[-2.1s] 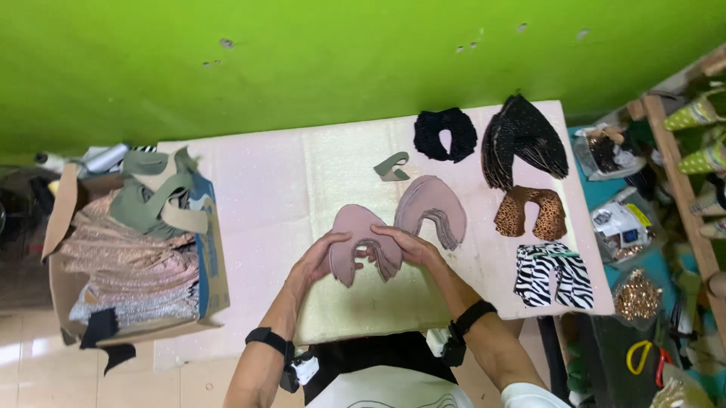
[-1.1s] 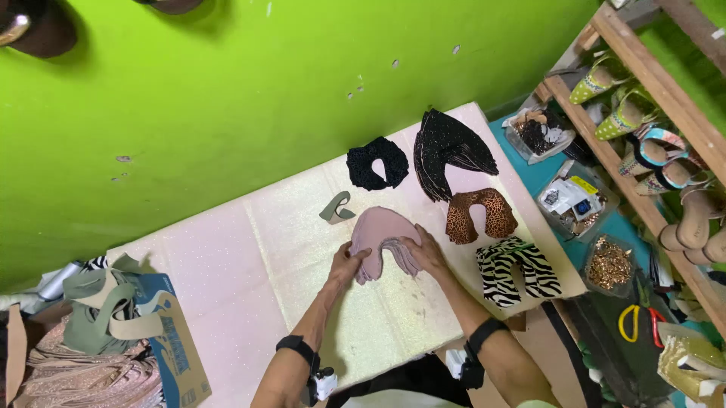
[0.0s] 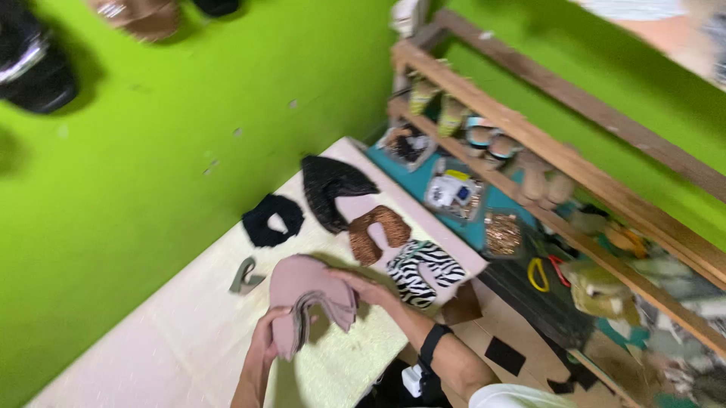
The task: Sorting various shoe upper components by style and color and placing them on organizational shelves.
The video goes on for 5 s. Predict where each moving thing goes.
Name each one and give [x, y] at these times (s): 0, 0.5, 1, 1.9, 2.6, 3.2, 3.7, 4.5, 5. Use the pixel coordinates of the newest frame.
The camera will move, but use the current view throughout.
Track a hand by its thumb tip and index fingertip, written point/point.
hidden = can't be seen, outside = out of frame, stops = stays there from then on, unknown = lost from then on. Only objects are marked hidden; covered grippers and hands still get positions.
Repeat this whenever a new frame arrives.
stack of pink shoe uppers: [306, 286] [436, 312] outside outside outside outside outside hidden hidden
stack of pink shoe uppers: [312, 300] [434, 328] outside outside outside outside hidden hidden hidden
left hand: [286, 310]/[301, 302] [413, 326]/[423, 309] outside outside outside outside outside outside outside
right hand: [331, 287]/[326, 268] [459, 325]/[453, 301] outside outside outside outside outside outside outside

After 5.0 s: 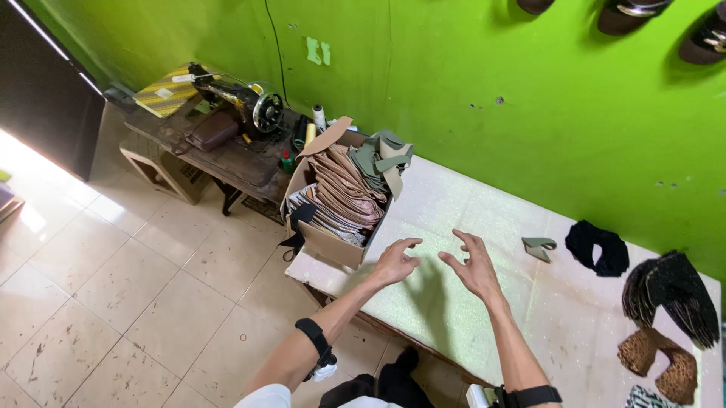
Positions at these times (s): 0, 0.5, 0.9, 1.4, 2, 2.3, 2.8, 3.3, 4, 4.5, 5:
black glitter upper with tan backing: [326, 137] [326, 137] [326, 137] [329, 135] [335, 116] [352, 163] [394, 180] [376, 201] [385, 216] stops
pile of olive green uppers: [380, 161] [380, 161] [380, 161] [380, 164] [393, 153] [450, 156] [438, 215] [440, 223] stops
small black U-shaped upper: [299, 221] [299, 221] [299, 221] [299, 221] [299, 221] [299, 221] [299, 221] [299, 221] [307, 216] [385, 205] [454, 233]
olive green U-shaped upper: hidden hidden hidden hidden hidden [390, 139] [390, 139] [390, 139] [421, 151] [444, 190] [466, 189]
olive green upper with beige backing: hidden hidden hidden hidden hidden [422, 184] [477, 206] stops
left hand: [417, 262]/[419, 240] [382, 210]/[379, 197] [356, 176]/[353, 165] [325, 153]/[314, 137] [317, 124]/[324, 123] [338, 169]/[338, 167] [387, 199]/[394, 188] [368, 209]/[368, 201] [316, 207]/[312, 200] [385, 180]/[390, 177] [464, 207]/[470, 204]
right hand: [444, 251]/[454, 231] [392, 212]/[394, 170] [375, 196]/[370, 153] [378, 188]/[366, 159] [407, 148]/[406, 135] [459, 165]/[457, 150] [438, 191]/[434, 188] [420, 165]/[423, 165] [440, 164]/[438, 165] [459, 203]/[457, 202] [503, 207]/[480, 225]

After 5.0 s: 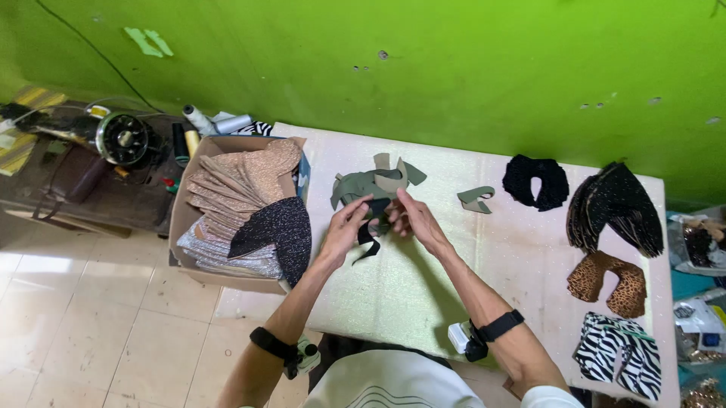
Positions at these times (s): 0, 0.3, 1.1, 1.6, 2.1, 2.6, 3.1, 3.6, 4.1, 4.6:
pile of olive green uppers: [363, 193] [363, 193] [363, 193] [363, 193] [363, 193] [363, 193] [363, 193] [363, 193] [363, 193] [379, 202]
small black U-shaped upper: [372, 221] [413, 237] [484, 251] [540, 195] [542, 159] [543, 169] stops
olive green U-shaped upper: [475, 198] [475, 198] [475, 198] [475, 198] [475, 198] [475, 198] [479, 195] [442, 237] [458, 252] [460, 242]
left hand: [361, 206]/[370, 196] [414, 236]/[419, 209] [457, 244]/[462, 234] [525, 208]/[535, 177] [529, 174]/[534, 147] [522, 186]/[518, 159] [435, 226]/[431, 208] [443, 253]/[441, 231] [450, 267]/[447, 252] [387, 195]/[383, 186]
right hand: [403, 192]/[389, 213] [419, 218]/[406, 225] [509, 258]/[514, 249] [559, 209]/[566, 190] [563, 176]/[575, 153] [558, 180]/[572, 163] [476, 213]/[485, 194] [467, 254]/[447, 247] [465, 258]/[462, 262] [443, 228]/[444, 223]

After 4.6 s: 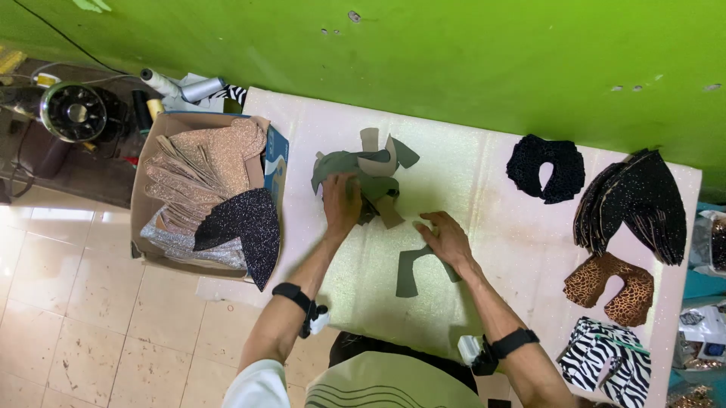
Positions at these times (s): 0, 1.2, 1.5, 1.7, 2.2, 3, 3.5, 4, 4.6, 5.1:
olive green U-shaped upper: [423, 258] [518, 289] [518, 289] [481, 263] [505, 287] outside outside outside outside outside
stack of olive green U-shaped uppers: hidden [448, 195] [429, 246] [426, 251] [433, 254] [461, 233] [453, 231] [436, 235] [443, 244] [451, 246]
left hand: [358, 183]/[353, 172] [431, 202]/[432, 193] [415, 242]/[417, 235] [408, 263]/[403, 242] [432, 266]/[429, 246] [460, 250]/[477, 215] [455, 240]/[475, 210] [429, 246]/[441, 223] [434, 245]/[439, 245] [449, 257]/[460, 237]
right hand: [417, 225]/[423, 216] [464, 205]/[463, 193] [445, 260]/[450, 221] [436, 264]/[443, 224] [438, 263]/[439, 253] [456, 257]/[463, 230] [442, 254]/[449, 219] [445, 246]/[441, 236] [469, 246]/[451, 246] [454, 253]/[455, 239]

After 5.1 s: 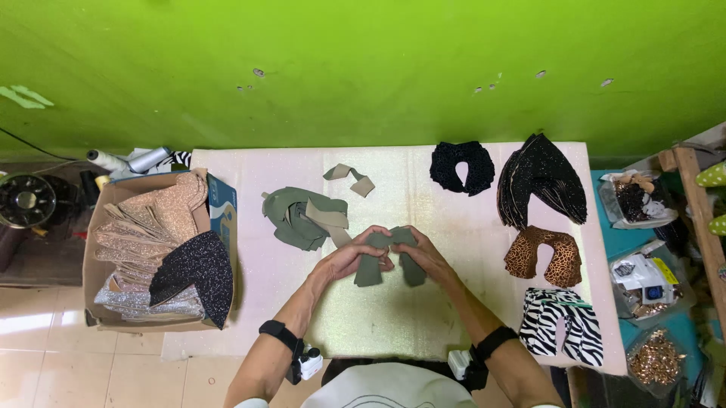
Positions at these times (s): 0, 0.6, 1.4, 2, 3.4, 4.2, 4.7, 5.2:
olive green U-shaped upper: [388, 246] [405, 237] [363, 192] hidden hidden hidden hidden hidden
olive green upper with beige backing: [351, 177] [351, 177] [351, 177] [343, 173] [384, 239] hidden hidden hidden
stack of olive green U-shaped uppers: [388, 243] [392, 257] [388, 244] [388, 252] stops
olive green U-shaped upper: hidden hidden hidden hidden [325, 215] [308, 216] [387, 233] [374, 241]
left hand: [382, 248]/[390, 230] [390, 253]/[395, 249] [374, 247]/[367, 231] [347, 238]/[347, 226] [370, 250]/[368, 254] [286, 227]/[265, 196] [370, 240]/[369, 228] [328, 240]/[324, 232]
right hand: [392, 248]/[393, 237] [396, 264]/[387, 233] [394, 231]/[403, 203] [359, 182]/[363, 184] [394, 234]/[405, 224] [304, 208]/[297, 207] [406, 226]/[406, 222] [353, 220]/[348, 207]

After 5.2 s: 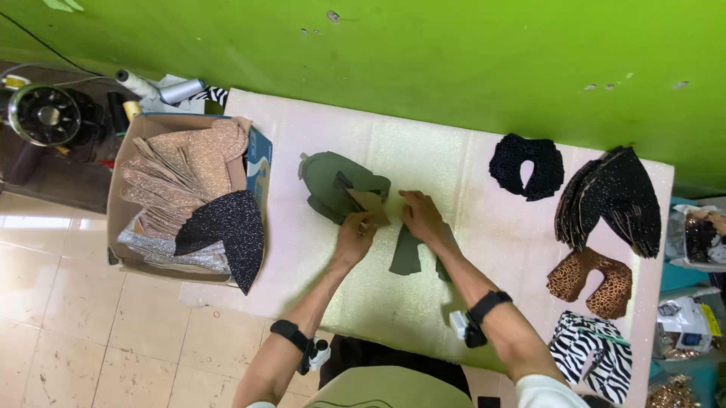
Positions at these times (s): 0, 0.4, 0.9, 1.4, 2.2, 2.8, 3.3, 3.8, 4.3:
pile of olive green uppers: [341, 187] [341, 187] [341, 187] [341, 187] [341, 187] [341, 187] [343, 185] [322, 194] [322, 194]
stack of olive green U-shaped uppers: [417, 241] [417, 241] [417, 241] [417, 241] [438, 240] [414, 249] stops
olive green U-shaped upper: [369, 202] [364, 195] [412, 203] [441, 233] [448, 236] [413, 245] stops
stack of rounded olive green uppers: hidden hidden hidden [344, 175] [344, 175] [332, 178] [331, 178] [357, 221] [337, 257]
left hand: [375, 226]/[371, 215] [351, 210]/[348, 186] [403, 205]/[414, 185] [407, 252]/[413, 227] [430, 245]/[429, 234] [324, 185]/[317, 184] [324, 186]/[314, 186] [337, 215]/[334, 205] [332, 276]/[318, 246]
right hand: [404, 208]/[401, 192] [381, 197]/[376, 189] [418, 215]/[419, 213] [453, 245]/[457, 230] [446, 248]/[453, 227] [432, 237]/[440, 213] [404, 228]/[410, 206] [373, 232]/[385, 186] [353, 267]/[361, 244]

